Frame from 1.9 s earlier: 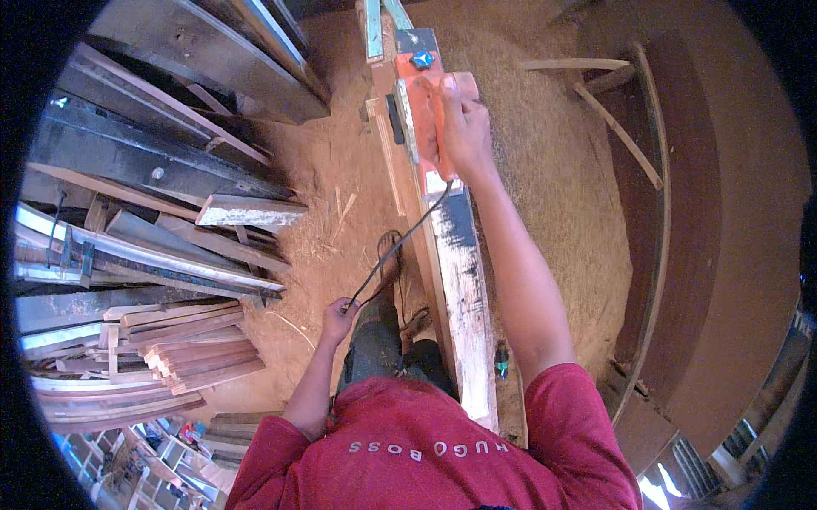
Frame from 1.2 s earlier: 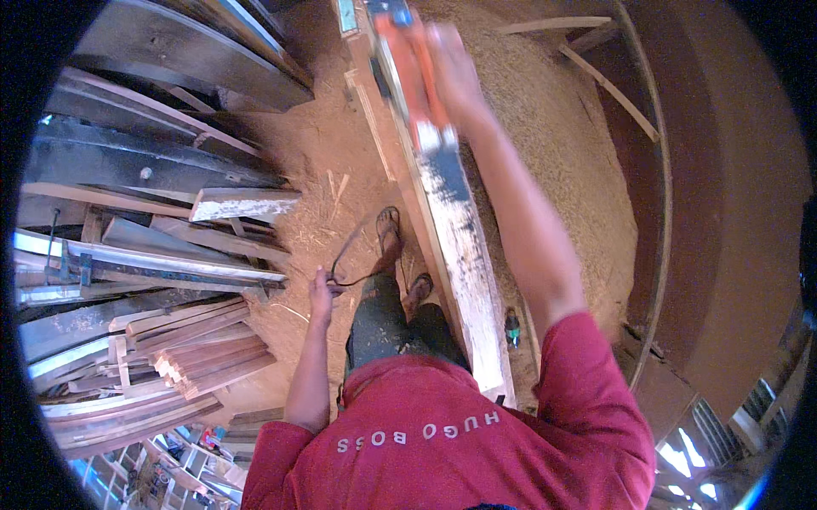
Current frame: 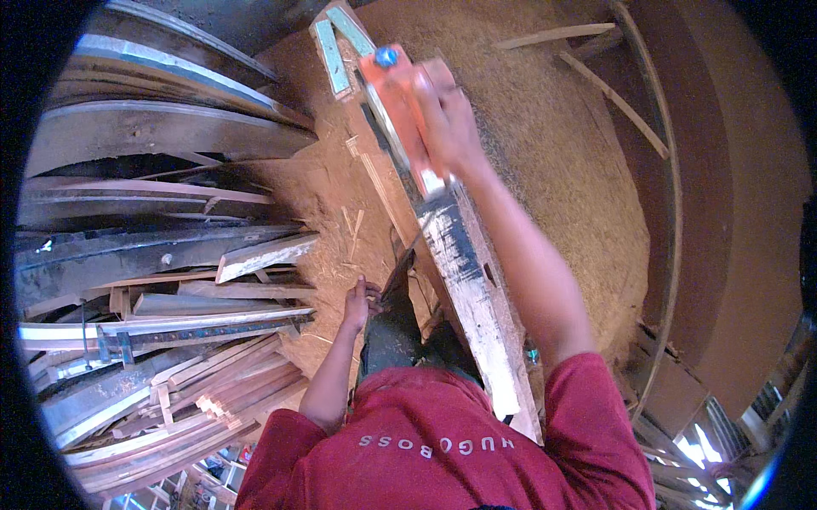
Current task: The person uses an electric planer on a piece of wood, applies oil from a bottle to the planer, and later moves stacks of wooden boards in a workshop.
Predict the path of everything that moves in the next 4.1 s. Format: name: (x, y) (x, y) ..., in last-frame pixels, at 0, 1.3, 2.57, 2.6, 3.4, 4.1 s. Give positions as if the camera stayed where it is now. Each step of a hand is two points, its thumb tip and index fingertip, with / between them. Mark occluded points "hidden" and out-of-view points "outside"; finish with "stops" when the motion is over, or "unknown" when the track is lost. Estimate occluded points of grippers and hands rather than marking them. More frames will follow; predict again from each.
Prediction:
orange electric planer: (406, 117) (423, 152) (453, 260) (446, 244) (431, 237) (508, 428)
left hand: (359, 275)/(378, 290) (342, 282)/(365, 293) (350, 300)/(368, 312) (348, 297)/(367, 309) (343, 314)/(366, 320) (425, 393)/(418, 396)
right hand: (415, 87)/(412, 89) (441, 140)/(432, 141) (470, 278)/(458, 264) (462, 261)/(453, 249) (446, 215)/(448, 221) (520, 457)/(511, 445)

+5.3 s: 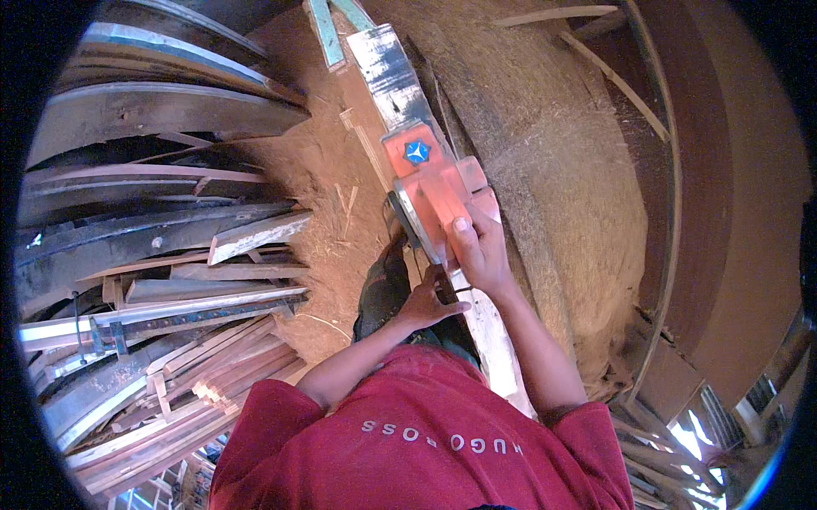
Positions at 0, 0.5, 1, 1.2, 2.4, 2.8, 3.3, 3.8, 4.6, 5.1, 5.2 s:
orange electric planer: (437, 201) (389, 86) (378, 69) (465, 243) (508, 353) (481, 249) (420, 95) (464, 189) (468, 464) (368, 418) (372, 427)
thick wooden beam with dark faces: (437, 217) (437, 217) (437, 217) (437, 217) (437, 217) (437, 217) (437, 217) (437, 217) (417, 204) (416, 201) (445, 191)
left hand: (467, 309)/(445, 268) (468, 304)/(445, 261) (455, 294)/(439, 269) (364, 318)/(384, 323) (384, 353)/(390, 358) (338, 297)/(356, 310) (323, 269)/(351, 282) (364, 298)/(369, 305) (463, 185)/(430, 176) (455, 200)/(415, 183) (505, 212)/(471, 178)
right hand: (460, 220)/(446, 209) (407, 75)/(399, 84) outside/(376, 3) (481, 239)/(467, 213) (521, 374)/(508, 365) (496, 274)/(483, 266) (425, 76)/(417, 72) (489, 165)/(472, 142) (484, 472)/(479, 461) (387, 431)/(381, 423) (391, 435)/(385, 426)

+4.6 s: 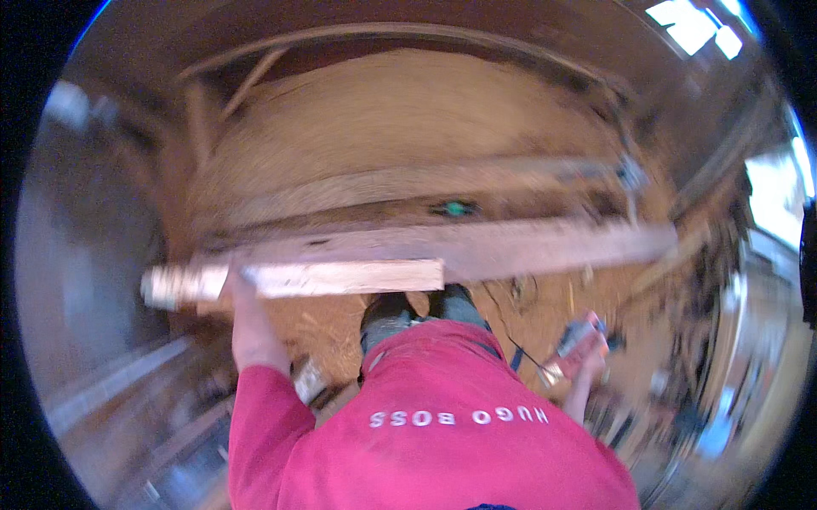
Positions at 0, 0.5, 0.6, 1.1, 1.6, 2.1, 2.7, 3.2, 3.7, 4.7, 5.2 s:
orange electric planer: (577, 349) (464, 418) (473, 420) (489, 398) (513, 405) (571, 327) (576, 215) (542, 197) (529, 194) (531, 203) (456, 261)
thick wooden beam with dark faces: (296, 279) (292, 284) (275, 266) (339, 140) (360, 264) (301, 268) (306, 278) (324, 270) (291, 267) (343, 265) (333, 276)
left hand: (227, 260)/(237, 273) (212, 276)/(213, 290) (188, 262)/(189, 268) (307, 229)/(287, 164) (358, 288)/(378, 246) (292, 293)/(301, 249) (420, 268)/(441, 259) (418, 284)/(419, 265) (405, 320)/(403, 270) (421, 287)/(421, 262) (414, 299)/(422, 286)
right hand: (598, 336)/(586, 334) (493, 410)/(482, 409) (496, 409)/(486, 409) (510, 399)/(503, 403) (534, 407)/(523, 412) (597, 324)/(586, 337) (584, 213)/(584, 212) (550, 192)/(550, 190) (535, 186)/(540, 189) (544, 191)/(542, 199) (477, 247)/(467, 248)

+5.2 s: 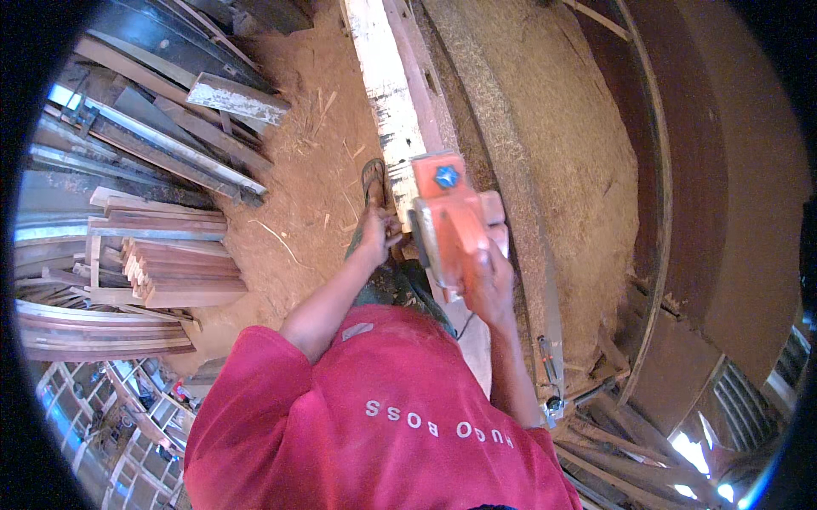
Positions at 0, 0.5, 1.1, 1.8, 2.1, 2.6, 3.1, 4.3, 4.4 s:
orange electric planer: (454, 229) (435, 227) (397, 62) (395, 107) (431, 258) (385, 115) outside (392, 106) (377, 65)
thick wooden beam with dark faces: (391, 102) (400, 86) stops
left hand: (385, 196)/(403, 204) (356, 152)/(385, 159) (372, 159)/(401, 170) (346, 139)/(381, 146) (347, 120)/(381, 129) (349, 121)/(389, 129) (356, 131)/(390, 140) (359, 140)/(392, 143) (366, 141)/(394, 149)
right hand: (483, 253)/(474, 242) (441, 262)/(442, 253) (400, 67)/(403, 77) (409, 98)/(412, 93) (445, 294)/(441, 290) (398, 130)/(398, 141) outside (398, 118)/(402, 127) (385, 70)/(389, 81)

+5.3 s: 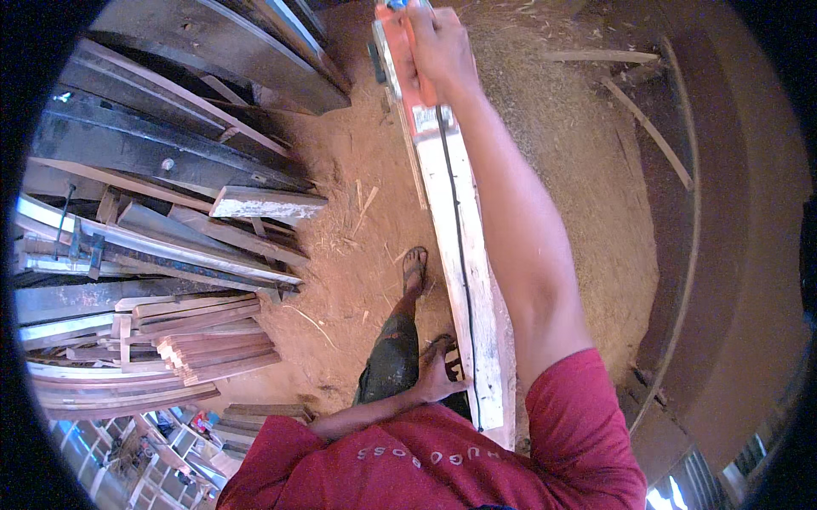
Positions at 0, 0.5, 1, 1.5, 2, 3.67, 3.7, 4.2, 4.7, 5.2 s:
orange electric planer: (411, 57) (448, 162) (498, 424) (497, 428) (495, 355) (434, 78) (438, 90) (478, 305) (492, 424) (502, 482)
left hand: (474, 383)/(457, 344) (434, 347)/(453, 343) (428, 338)/(446, 326) (429, 339)/(446, 327) (423, 334)/(447, 332) (428, 323)/(446, 322) (426, 320)/(445, 320) (413, 303)/(441, 309) (422, 316)/(441, 305) (418, 280)/(439, 256)
right hand: (409, 3)/(413, 15) (469, 100)/(462, 102) (506, 449)/(503, 429) (502, 457)/(499, 441) (498, 383)/(492, 364) (428, 22)/(422, 19) (432, 35)/(423, 35) (482, 303)/(471, 303) (497, 448)/(491, 430) (507, 506)/(496, 494)

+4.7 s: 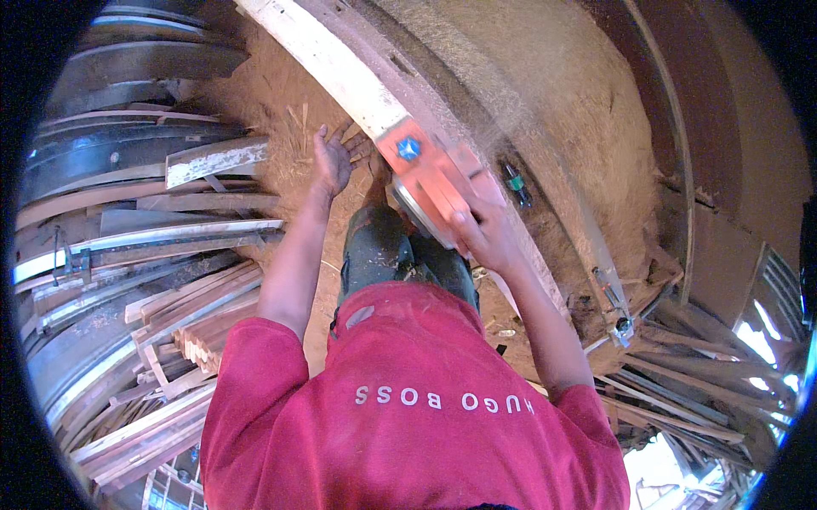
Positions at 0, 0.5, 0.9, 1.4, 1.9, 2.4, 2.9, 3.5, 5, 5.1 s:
orange electric planer: (434, 185) (542, 323) (467, 383) (375, 371) (405, 375) (515, 372) (587, 315) (598, 300) (497, 245) (497, 238)
thick wooden beam with dark faces: (355, 92) (355, 92) (344, 91) (421, 144) (390, 115) (352, 82) (368, 110) (244, 67) (380, 125) (380, 125)
left hand: (325, 125)/(354, 120) (308, 98)/(299, 57) (311, 68)/(358, 44) (398, 170)/(464, 132) (355, 137)/(430, 106) (378, 165)/(360, 152) (410, 215)/(419, 208) (250, 334)/(244, 273) (397, 214)/(394, 204) (401, 214)/(397, 205)
right hand: (455, 212)/(450, 207) (561, 357)/(545, 348) (495, 412)/(486, 391) (397, 398)/(394, 371) (427, 401)/(417, 379) (548, 395)/(539, 373) (620, 334)/(607, 313) (626, 297)/(610, 278) (520, 269)/(510, 260) (519, 263)/(508, 253)

